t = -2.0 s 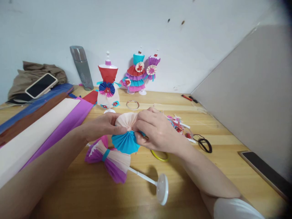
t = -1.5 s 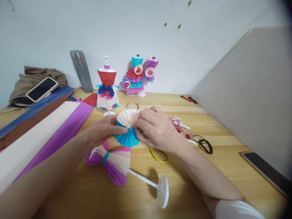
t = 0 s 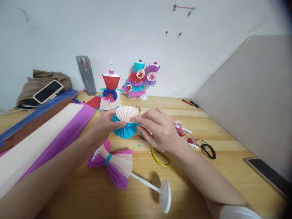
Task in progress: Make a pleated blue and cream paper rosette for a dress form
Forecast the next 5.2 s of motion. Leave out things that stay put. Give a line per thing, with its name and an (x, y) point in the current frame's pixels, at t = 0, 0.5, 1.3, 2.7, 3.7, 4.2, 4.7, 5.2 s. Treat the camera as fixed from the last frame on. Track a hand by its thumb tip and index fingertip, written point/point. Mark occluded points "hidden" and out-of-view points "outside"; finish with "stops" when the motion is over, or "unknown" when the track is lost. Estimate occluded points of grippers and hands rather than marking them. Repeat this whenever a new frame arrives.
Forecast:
blue and cream pleated paper rosette: (126, 122) (125, 119) (126, 121) (130, 128) (130, 124) (133, 117) (125, 117) (123, 113)
left hand: (132, 123)/(132, 113) (129, 119)/(132, 110) (128, 122)/(130, 110) (132, 127)/(135, 112) (133, 130)/(129, 132) (124, 110)/(129, 118) (130, 118)/(129, 114) (125, 115)/(127, 106)
right hand: (139, 124)/(133, 121) (141, 124)/(143, 118) (141, 122)/(141, 126) (140, 125)/(138, 130) (137, 122)/(135, 110) (136, 118)/(136, 119) (143, 115)/(142, 114) (160, 148)/(156, 145)

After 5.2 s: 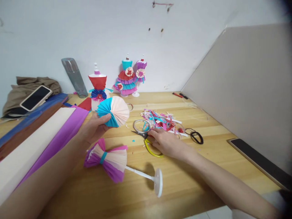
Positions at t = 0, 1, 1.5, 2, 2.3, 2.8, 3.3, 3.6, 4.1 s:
blue and cream pleated paper rosette: (113, 112) (110, 114) (104, 109) (106, 111) (106, 111) (109, 113) (119, 121) (119, 121) (123, 124)
scissors with yellow and red handles: (148, 140) (148, 140) (148, 140) (148, 140) (148, 140) (148, 140) (147, 141) (153, 137) (157, 131)
thin roll of tape: (141, 126) (130, 118) (121, 118) (122, 121) (122, 121) (122, 121) hidden hidden hidden
left hand: (114, 114)/(117, 105) (110, 114)/(114, 101) (103, 109)/(109, 101) (105, 111)/(111, 100) (106, 111)/(111, 101) (108, 112)/(113, 101) (122, 121)/(122, 115) (123, 122)/(121, 118) (128, 124)/(126, 122)
right hand: (153, 141)/(150, 138) (136, 122)/(133, 123) (128, 120)/(126, 122) (128, 124)/(127, 123) (130, 121)/(130, 123) (155, 109)/(161, 117) (155, 145)/(145, 137) (159, 141)/(152, 132) (158, 137)/(149, 128)

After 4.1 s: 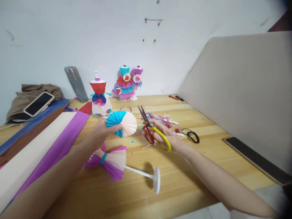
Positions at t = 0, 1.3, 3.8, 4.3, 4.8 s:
blue and cream pleated paper rosette: (121, 124) (122, 125) (123, 132) stops
scissors with yellow and red handles: (151, 128) (148, 132) (150, 138) stops
left hand: (126, 124)/(125, 123) (127, 125)/(124, 124) (125, 133)/(123, 135) (125, 134)/(121, 137) (124, 134)/(120, 136)
right hand: (153, 135)/(146, 128) (139, 136)/(148, 135) (144, 143)/(147, 143) (142, 142)/(149, 145) (141, 139)/(147, 143)

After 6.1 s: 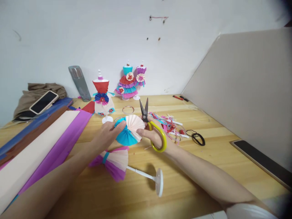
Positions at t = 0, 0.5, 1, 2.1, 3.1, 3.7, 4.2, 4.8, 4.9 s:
blue and cream pleated paper rosette: (129, 130) (127, 129) (128, 125) (129, 131) (128, 130) (123, 124) stops
scissors with yellow and red handles: (150, 125) (149, 123) (157, 126) (156, 127) (154, 125) (147, 134) stops
left hand: (126, 123)/(118, 135) (130, 126)/(130, 127) (129, 122)/(130, 120) (135, 133)/(133, 122) (133, 130)/(132, 122) (128, 122)/(128, 120) (129, 122)/(126, 116) stops
right hand: (136, 131)/(137, 120) (136, 126)/(137, 120) (137, 132)/(144, 112) (137, 133)/(140, 115) (139, 128)/(138, 116) (142, 137)/(133, 133) (138, 139)/(133, 133) (136, 138)/(138, 136) (136, 139)/(136, 135)

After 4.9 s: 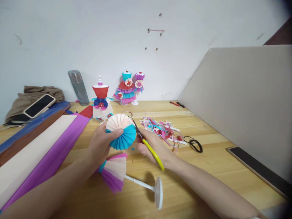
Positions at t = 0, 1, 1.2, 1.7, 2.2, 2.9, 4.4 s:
blue and cream pleated paper rosette: (121, 131) (120, 131) (120, 130) (119, 129) (123, 135) (123, 136) (121, 140)
left hand: (128, 129)/(125, 123) (129, 128)/(126, 123) (128, 128)/(125, 122) (125, 128)/(123, 121) (130, 136)/(127, 127) (129, 134)/(125, 127) (129, 140)/(129, 128)
right hand: (136, 146)/(135, 142) (134, 145)/(134, 144) (133, 143)/(134, 144) (138, 144)/(137, 146) (135, 146)/(137, 145) (137, 146)/(140, 148) (140, 148)/(139, 148)

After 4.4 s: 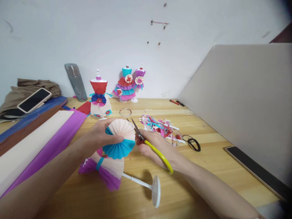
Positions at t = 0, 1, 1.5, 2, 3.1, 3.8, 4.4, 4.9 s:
blue and cream pleated paper rosette: (120, 138) (119, 138) (116, 139) (115, 133) (125, 126) (130, 141) (131, 143) (136, 136)
scissors with yellow and red handles: (146, 142) (146, 143) (146, 145) (159, 132) (154, 162) stops
left hand: (127, 138)/(128, 125) (126, 138)/(127, 128) (124, 140)/(125, 122) (121, 134)/(121, 123) (116, 128)/(125, 111) (130, 145)/(145, 152) (122, 136)/(135, 134) (127, 127)/(129, 126)
right hand: (139, 147)/(138, 146) (138, 148)/(137, 147) (133, 151)/(145, 150) (145, 135)/(158, 138) (139, 138)/(136, 134) (140, 133)/(134, 134) (136, 137)/(139, 135) (142, 130)/(145, 128)

